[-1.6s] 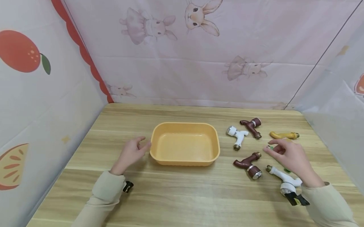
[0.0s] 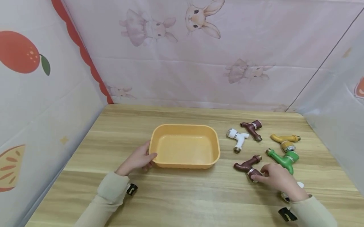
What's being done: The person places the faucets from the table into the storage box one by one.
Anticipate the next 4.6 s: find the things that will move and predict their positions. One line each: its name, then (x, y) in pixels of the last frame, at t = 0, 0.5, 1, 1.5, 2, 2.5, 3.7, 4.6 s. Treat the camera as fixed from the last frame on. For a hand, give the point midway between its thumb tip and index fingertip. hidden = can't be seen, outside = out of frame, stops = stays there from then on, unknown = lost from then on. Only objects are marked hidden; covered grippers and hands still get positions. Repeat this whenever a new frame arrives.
brown faucet: (248, 166) (248, 166) (252, 165) (252, 153) (243, 146) (232, 139) (206, 136) (191, 138)
right hand: (252, 176) (252, 174) (257, 167) (258, 152) (250, 145) (240, 138) (212, 133) (195, 133)

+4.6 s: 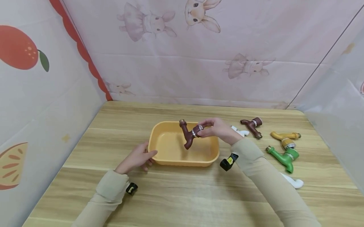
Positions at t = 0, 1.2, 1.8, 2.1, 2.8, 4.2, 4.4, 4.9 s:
brown faucet: (190, 135) (178, 139) (174, 148) (173, 152) (171, 156) stops
right hand: (194, 130) (180, 133) (175, 138) (173, 143) (171, 146) (173, 127) (174, 125) (179, 120)

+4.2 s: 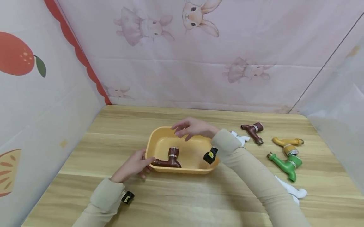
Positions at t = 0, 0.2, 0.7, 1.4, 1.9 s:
right hand: (171, 133) (172, 131) (177, 125) (191, 117) (202, 119)

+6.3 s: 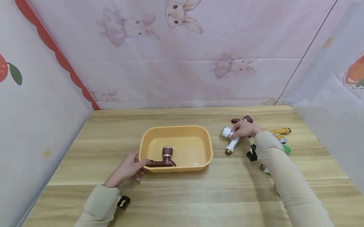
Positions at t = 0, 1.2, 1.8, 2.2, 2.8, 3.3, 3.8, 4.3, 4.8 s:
white faucet: (233, 137) (234, 127) (231, 123) (229, 124) (219, 123) (209, 123) (199, 126) (192, 127) (187, 130)
right hand: (230, 137) (229, 128) (226, 123) (224, 123) (215, 122) (205, 122) (195, 125) (189, 126) (184, 128)

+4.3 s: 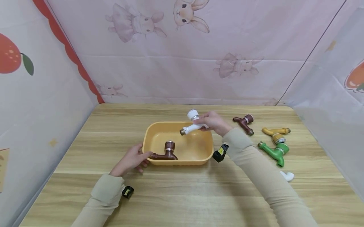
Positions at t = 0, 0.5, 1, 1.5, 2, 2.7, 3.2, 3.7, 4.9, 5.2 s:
white faucet: (195, 124) (189, 127) (185, 129) (181, 130) (179, 131) (175, 134) (172, 135) stops
right hand: (192, 123) (187, 125) (183, 128) (179, 124) (176, 125) (171, 127) (170, 129) (169, 130) (175, 126) (177, 123)

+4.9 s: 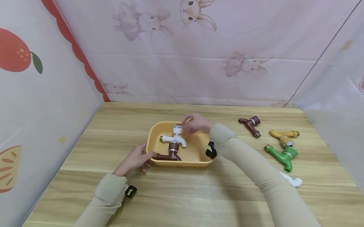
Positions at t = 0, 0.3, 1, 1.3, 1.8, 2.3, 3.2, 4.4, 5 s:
right hand: (179, 126) (182, 123) (188, 120) (195, 117) (204, 119) (219, 119) (241, 117) (250, 131) (248, 133)

